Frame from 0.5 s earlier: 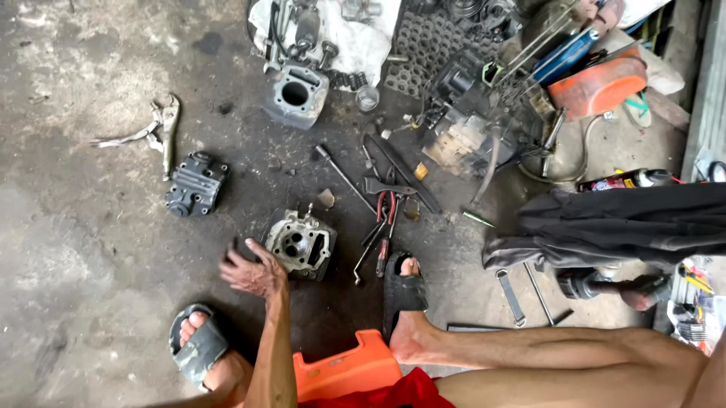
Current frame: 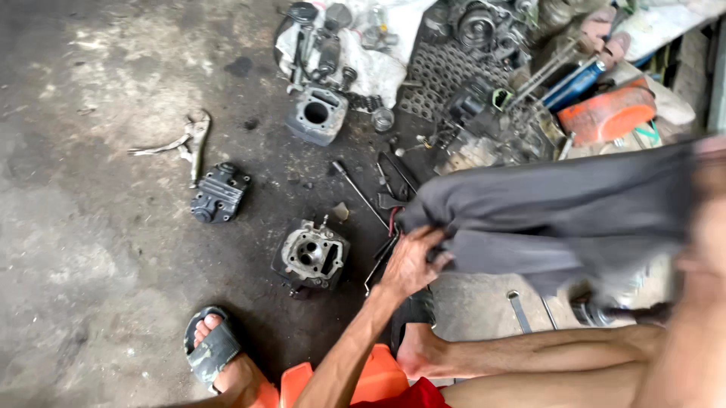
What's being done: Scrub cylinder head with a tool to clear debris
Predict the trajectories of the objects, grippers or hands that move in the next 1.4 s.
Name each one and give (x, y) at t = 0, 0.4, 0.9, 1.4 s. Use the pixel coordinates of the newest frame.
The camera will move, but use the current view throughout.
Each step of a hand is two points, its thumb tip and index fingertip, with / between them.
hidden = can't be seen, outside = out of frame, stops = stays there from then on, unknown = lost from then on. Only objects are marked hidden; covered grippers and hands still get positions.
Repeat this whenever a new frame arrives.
dark gray cloth rag: (556, 215) (424, 241) (396, 256) (355, 243)
left hand: (449, 250)/(447, 235) (421, 233)/(426, 230) (471, 274)/(468, 260) (269, 234)/(273, 237)
right hand: (651, 147)/(652, 154) (452, 246)/(450, 240) (346, 262)/(350, 245) (304, 263)/(304, 238)

